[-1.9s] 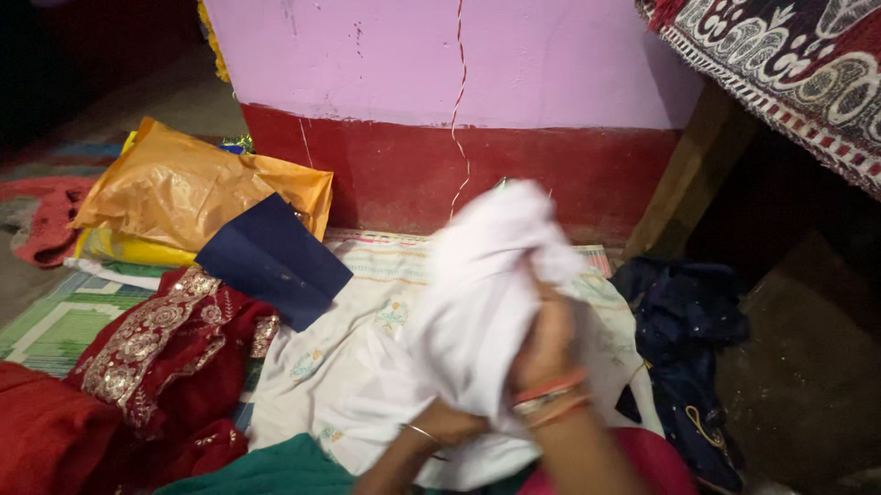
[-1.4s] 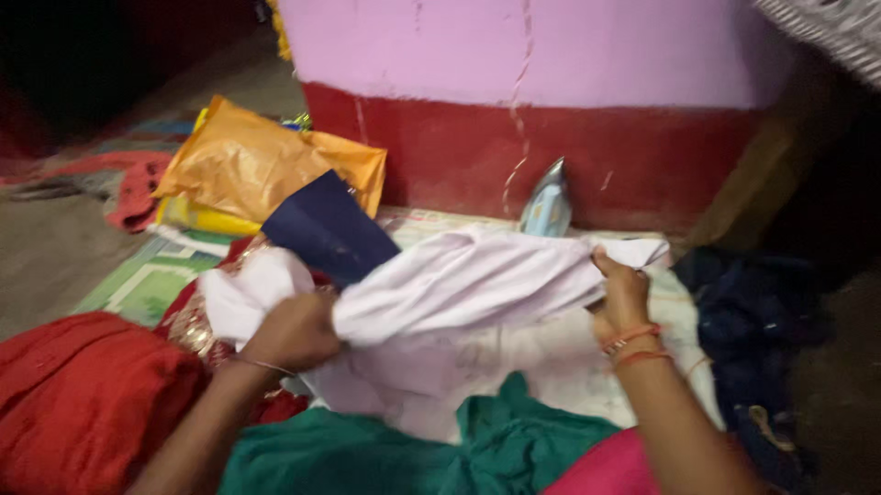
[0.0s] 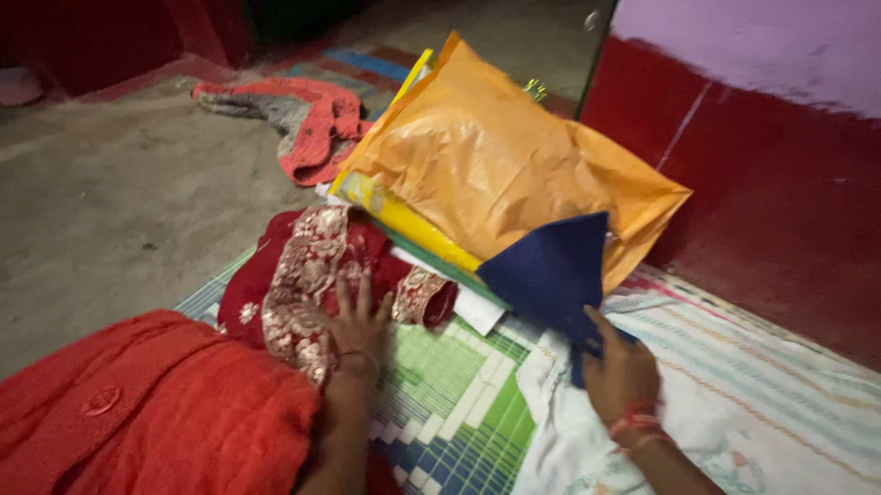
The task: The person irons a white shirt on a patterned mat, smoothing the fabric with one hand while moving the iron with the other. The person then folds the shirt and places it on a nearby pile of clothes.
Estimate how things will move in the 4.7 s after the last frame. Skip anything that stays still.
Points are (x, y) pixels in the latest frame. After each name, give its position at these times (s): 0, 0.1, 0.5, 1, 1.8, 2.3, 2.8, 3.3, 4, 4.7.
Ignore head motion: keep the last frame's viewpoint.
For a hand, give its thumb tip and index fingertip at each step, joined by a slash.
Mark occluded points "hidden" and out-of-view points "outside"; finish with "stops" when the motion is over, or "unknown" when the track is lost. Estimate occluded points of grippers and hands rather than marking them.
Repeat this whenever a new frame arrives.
folded navy cloth: (553, 278) (546, 273) (268, 250) (324, 290) stops
red garment with gold embroidery: (319, 282) (313, 284) (325, 357) stops
orange plastic bag: (496, 165) (496, 165) (496, 165) (496, 165) (460, 160) (529, 192) (529, 192) (529, 192) (420, 206) (357, 230)
yellow and silver plastic bag: (406, 220) (406, 220) (406, 220) (406, 220) (409, 219) (508, 157) stops
white patterned towel: (730, 406) (730, 406) (730, 406) (730, 406) (730, 406) (699, 440) (717, 421) (751, 469) (696, 378) (727, 435)
left hand: (384, 325)/(388, 295) (388, 325)/(387, 296) (407, 356)/(401, 326) (478, 354)/(485, 314) (456, 301)/(443, 274) (570, 373)/(552, 356) (501, 335)/(497, 335) (506, 395)/(478, 380) (363, 233)/(358, 230) (561, 399)/(541, 390)
right hand: (584, 354)/(587, 304) (584, 352)/(582, 305) (366, 333)/(333, 279) (503, 327)/(559, 276) (467, 291)/(472, 252) (623, 345)/(583, 305) (594, 290)/(604, 261) (546, 429)/(556, 384) (528, 366)/(558, 313) (539, 354)/(548, 317)

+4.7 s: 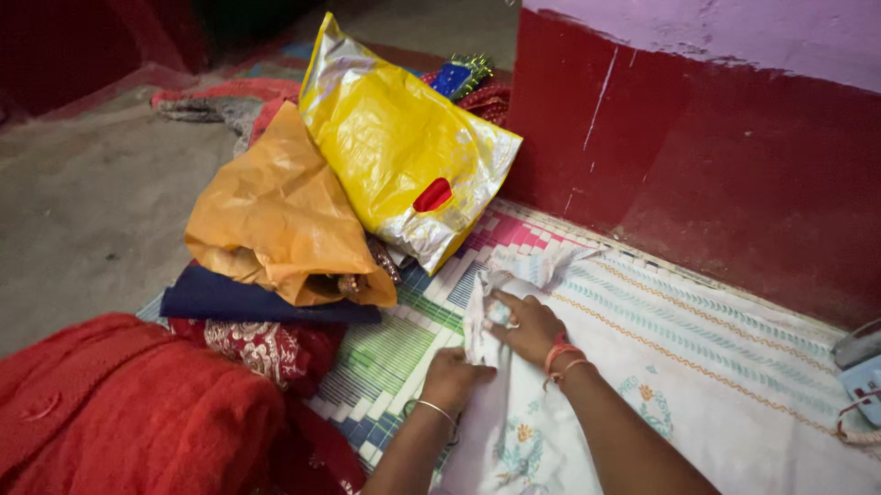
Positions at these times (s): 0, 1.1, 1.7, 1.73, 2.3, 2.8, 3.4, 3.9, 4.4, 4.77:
white patterned towel: (661, 385) (664, 388) (711, 401) (718, 409) (840, 489) stops
light blue iron: (862, 378) (862, 378) (862, 378) (862, 378) outside outside outside stops
left hand: (502, 370)/(486, 364) (467, 385)/(470, 349) (497, 381)/(481, 330) (499, 380)/(483, 329) outside/(636, 384) outside/(661, 374) outside/(655, 366) outside outside outside
right hand: (485, 330)/(495, 294) (486, 326)/(512, 288) (513, 287)/(553, 244) (520, 304)/(558, 261) outside outside outside outside outside outside

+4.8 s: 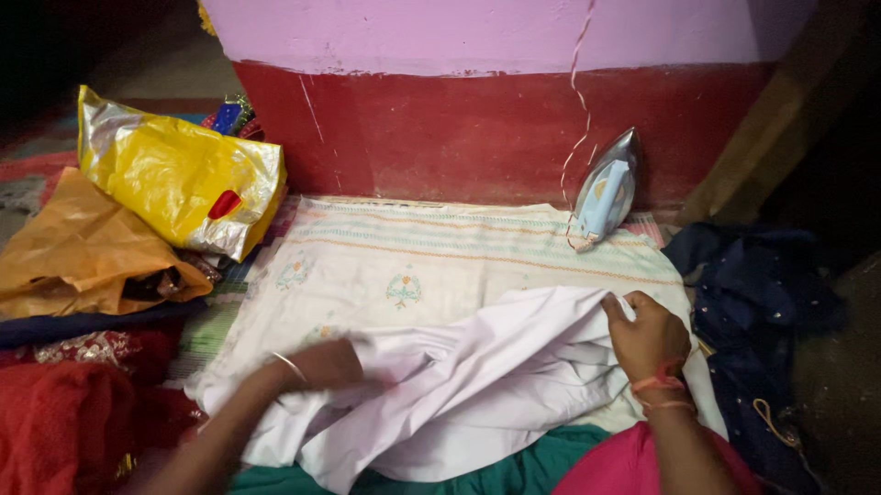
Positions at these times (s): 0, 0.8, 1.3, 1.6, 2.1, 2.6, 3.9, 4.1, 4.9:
white shirt: (461, 385) (471, 376) (441, 387) (450, 382) (452, 402) (462, 430) (461, 422) (447, 409) (449, 378)
left hand: (373, 391)/(399, 386) (452, 393)/(435, 332) (484, 494)/(500, 448) (454, 460)/(450, 398) (412, 457)/(433, 422) outside (435, 374)/(420, 370) (334, 371)/(321, 367) (404, 394)/(407, 357)
right hand: (605, 301)/(622, 308) (582, 319)/(629, 280) (559, 494)/(508, 433) (569, 434)/(523, 384) (563, 353)/(606, 315) (568, 344)/(608, 318) (545, 327)/(542, 317) (539, 331)/(546, 323) (522, 357)/(520, 329)

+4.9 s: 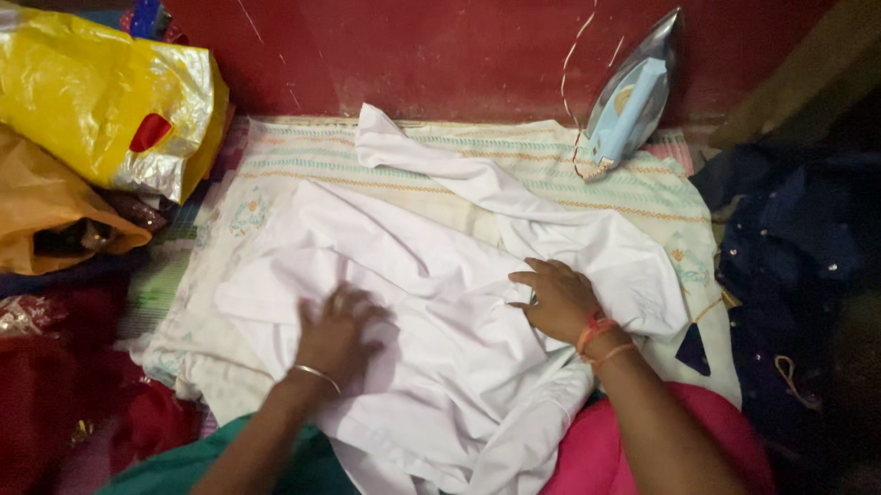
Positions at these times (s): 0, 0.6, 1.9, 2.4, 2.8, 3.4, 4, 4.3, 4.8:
white shirt: (434, 323) (419, 330) (431, 318) (417, 307) (430, 311) (402, 345) (393, 378) (392, 373) (381, 362)
left hand: (378, 353)/(380, 311) (262, 352)/(256, 345) (336, 247)/(341, 246) (314, 251)/(294, 250) (329, 217)/(315, 222) (173, 255)/(156, 254) (142, 369)/(155, 356) (123, 395)/(135, 367) (156, 331)/(156, 317)
right hand: (513, 307)/(511, 275) (510, 307)/(512, 269) (518, 272)/(522, 270) (511, 263)/(527, 271) (509, 289)/(522, 268) (523, 293)/(530, 273) (558, 263)/(555, 251) (548, 254)/(547, 259) (568, 273)/(572, 255)

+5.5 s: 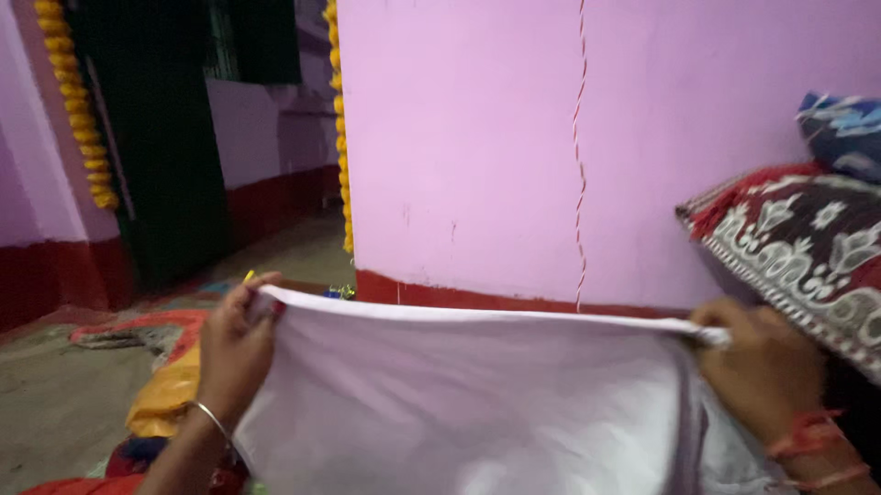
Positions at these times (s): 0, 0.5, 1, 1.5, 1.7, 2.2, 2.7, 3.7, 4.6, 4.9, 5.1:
white shirt: (475, 406) (493, 335) (472, 355) (454, 490) outside (436, 479) (431, 477) outside (472, 471) (469, 474) (465, 481)
left hand: (278, 302)/(274, 276) (209, 221)/(219, 217) (200, 268)/(213, 275) (224, 370)/(220, 372) (274, 416)/(279, 408) (317, 408)/(316, 403) (326, 409)/(318, 398) (393, 422)/(366, 402) (596, 417)/(581, 424) outside/(620, 465) (613, 493)/(606, 485)
right hand: (689, 340)/(692, 328) (768, 266)/(781, 256) (735, 295)/(740, 289) (695, 409)/(722, 413) (620, 461)/(620, 445) (547, 436)/(559, 432) (553, 451)/(552, 438) (488, 469)/(494, 456) outside/(587, 487) outside outside

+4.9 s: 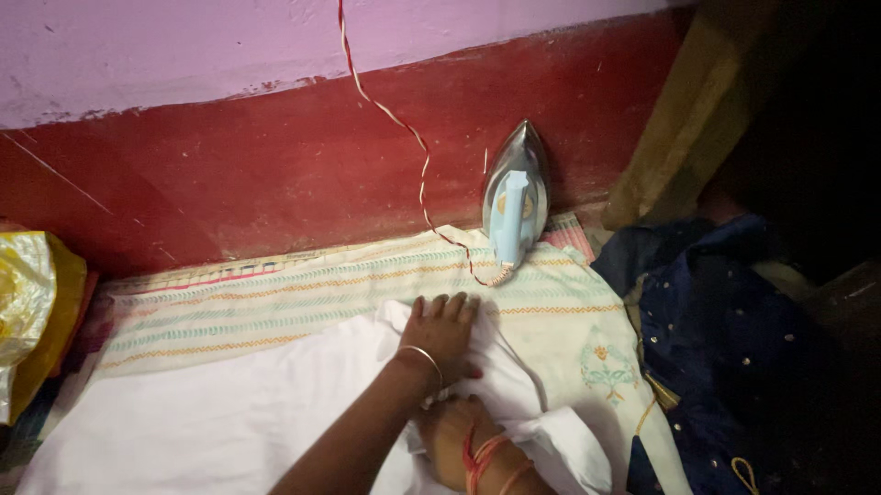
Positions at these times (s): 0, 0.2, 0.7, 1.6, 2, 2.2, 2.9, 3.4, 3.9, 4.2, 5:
white shirt: (275, 419) (278, 423) (332, 423) (306, 428) (291, 437) (295, 434) (283, 437) (327, 432) (305, 443) (264, 440) (283, 446)
left hand: (485, 365)/(476, 311) (472, 343)/(464, 335) (280, 214)/(292, 210) (415, 492)/(450, 446) (407, 386)/(407, 353) (413, 393)/(398, 345) (364, 356)/(333, 325) (177, 424)/(132, 412) (297, 387)/(270, 357) (174, 379)/(125, 367) (240, 380)/(198, 355)
right hand: (444, 442)/(417, 399) (446, 441)/(417, 395) (463, 394)/(439, 369) (540, 327)/(555, 319) (420, 374)/(424, 337) (476, 340)/(504, 307) (454, 341)/(482, 303) (455, 343)/(483, 305) (324, 377)/(333, 331) (313, 378)/(323, 329) (316, 378)/(328, 331)

